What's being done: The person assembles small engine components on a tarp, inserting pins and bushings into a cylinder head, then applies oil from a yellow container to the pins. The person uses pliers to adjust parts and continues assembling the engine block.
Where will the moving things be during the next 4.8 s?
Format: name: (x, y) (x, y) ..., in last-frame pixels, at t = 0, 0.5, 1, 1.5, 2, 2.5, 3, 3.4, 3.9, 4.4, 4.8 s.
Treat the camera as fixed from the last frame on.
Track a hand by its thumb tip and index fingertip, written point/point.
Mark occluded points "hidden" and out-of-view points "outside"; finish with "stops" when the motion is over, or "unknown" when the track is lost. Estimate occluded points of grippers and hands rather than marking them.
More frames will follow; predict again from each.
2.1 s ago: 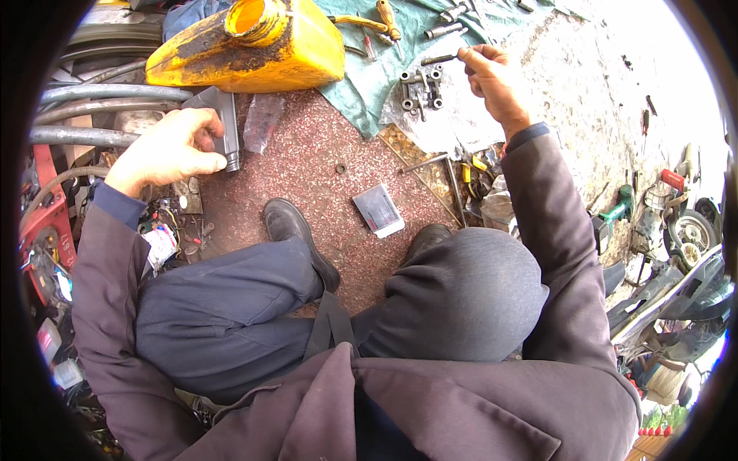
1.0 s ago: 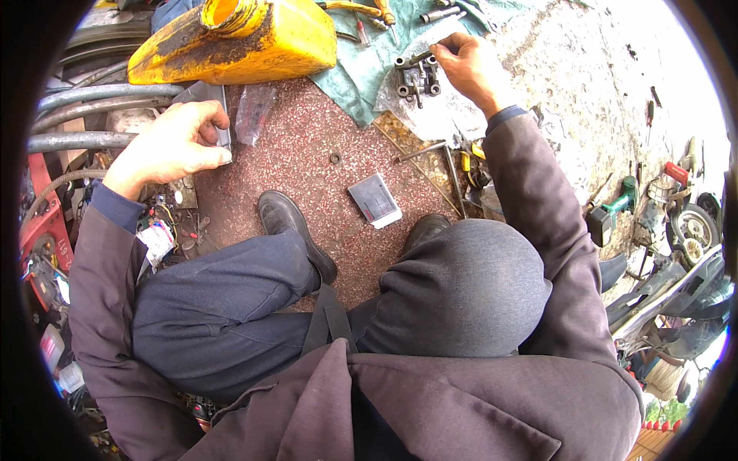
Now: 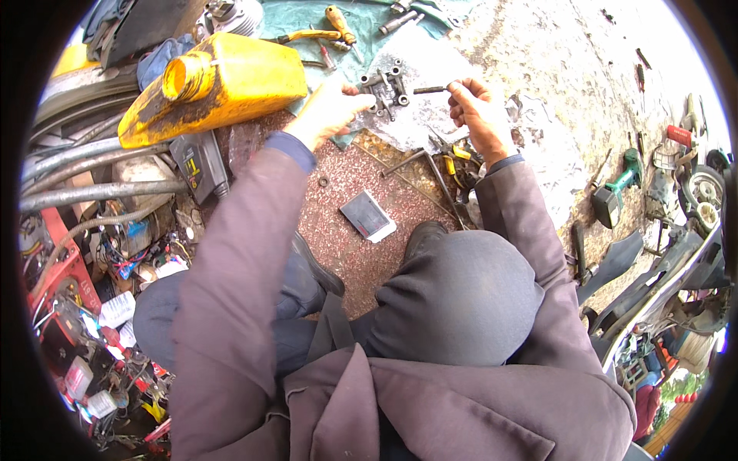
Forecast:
metal rocker arm assembly: (384, 90) (383, 90) (384, 93) (385, 87) (377, 67) (381, 54) (402, 8) outside outside outside outside
dark steel pin with bolt: (429, 90) (426, 97) (422, 100) (424, 96) (424, 80) (438, 67) (475, 39) outside outside outside outside
left hand: (374, 98)/(357, 97) (370, 95)/(371, 95) (372, 92)/(373, 91) (370, 87)/(368, 85) (356, 64)/(371, 57) (364, 58)/(375, 41) (381, 21)/outside outside outside outside outside
right hand: (451, 84)/(449, 90) (447, 95)/(443, 99) (441, 97)/(439, 102) (441, 91)/(440, 98) (449, 76)/(444, 85) (461, 64)/(456, 73) (494, 37)/(485, 44) (497, 28)/(489, 48) (378, 44)/(389, 22) outside outside

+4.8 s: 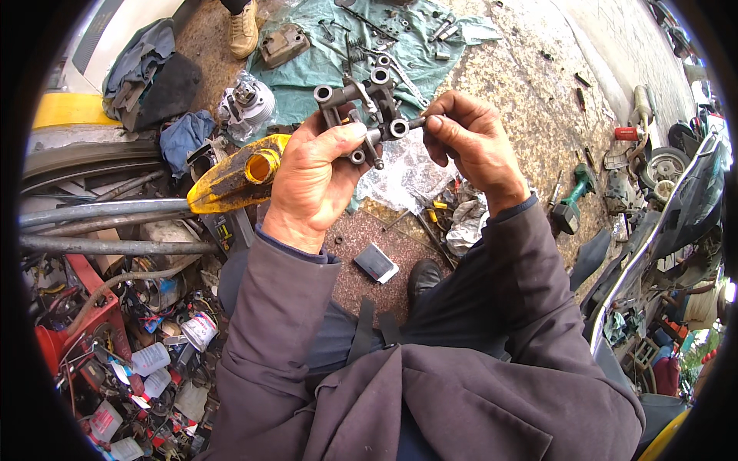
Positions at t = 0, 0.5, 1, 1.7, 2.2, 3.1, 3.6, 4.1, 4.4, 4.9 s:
metal rocker arm assembly: (361, 115) (358, 118) (365, 118) (368, 122) (364, 122) (369, 118) (363, 122) (359, 126) (357, 127) (383, 153)
dark steel pin with bolt: (416, 123) (413, 126) (418, 131) (420, 132) (415, 132) (420, 131) (420, 131) (416, 134) (412, 136) (411, 157)
left hand: (351, 128)/(358, 99) (345, 130)/(359, 104) (355, 131)/(363, 103) (359, 131)/(368, 109) (358, 134)/(365, 112) (365, 143)/(359, 104) (352, 139)/(357, 109) (355, 137)/(358, 116) (352, 137)/(354, 117) (377, 155)/(389, 151)
right hand: (428, 118)/(427, 123) (424, 125)/(424, 128) (425, 124)/(423, 132) (430, 120)/(430, 133) (422, 121)/(424, 135) (428, 112)/(423, 131) (432, 114)/(430, 136) (429, 113)/(430, 140) (424, 120)/(426, 140) (417, 147)/(426, 163)

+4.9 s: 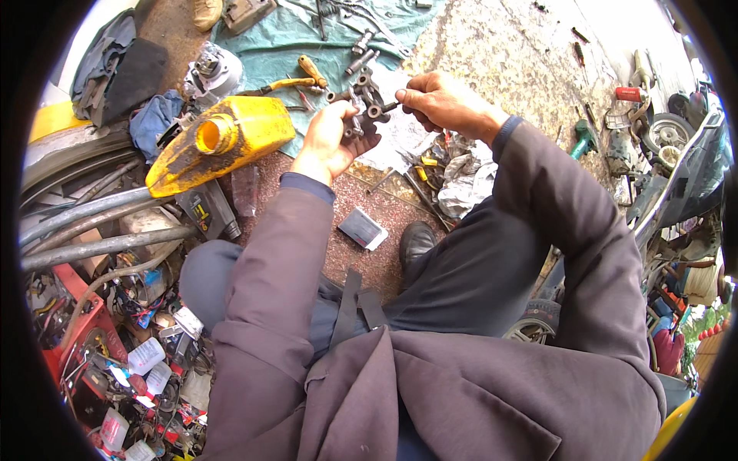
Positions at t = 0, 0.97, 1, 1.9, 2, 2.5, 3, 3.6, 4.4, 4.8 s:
metal rocker arm assembly: (359, 106) (353, 135) (353, 135) (354, 131) (354, 131) (354, 131) (354, 138) stops
dark steel pin with bolt: (390, 107) (376, 144) (376, 145) (379, 135) (378, 135) (378, 134) (381, 138) stops
small yellow-handled pliers: (423, 165) (436, 164) (436, 165) (390, 162) (388, 160) (389, 159) (384, 154) (377, 161) stops
dirty white rag: (467, 179) (467, 179) (467, 179) (467, 179) (467, 179) (467, 179) (467, 179) (467, 179) (501, 175) (506, 179)
left hand: (351, 108)/(366, 104) (345, 135)/(348, 136) (345, 136)/(348, 136) (344, 133)/(346, 133) (343, 134)/(346, 134) (343, 134)/(344, 133) (379, 154)/(391, 158) (386, 165)/(386, 175) (381, 169)/(380, 179) (387, 169)/(385, 176)
right hand: (396, 95)/(408, 113) (440, 177)/(441, 169) (436, 181)/(434, 170) (389, 183)/(382, 177) (384, 179)/(378, 173) (382, 175)/(379, 171) (384, 166)/(383, 159) (384, 129)/(389, 148) (522, 165)/(524, 168) (504, 162)/(515, 165)

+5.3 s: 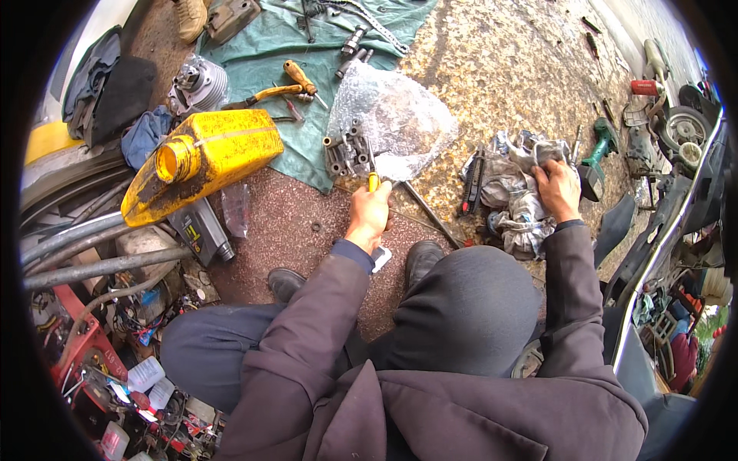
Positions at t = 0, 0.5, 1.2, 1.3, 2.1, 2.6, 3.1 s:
large pliers with grimy yellow handles: (265, 95) (259, 97) (273, 55) (341, 42) (421, 178) (417, 178) (415, 178)
right hand: (537, 161)/(545, 165) (279, 93)/(278, 92) (285, 69)/(281, 57) (334, 69)/(314, 52) (428, 209)/(414, 198) (420, 202)/(412, 200) (418, 208)/(412, 202)

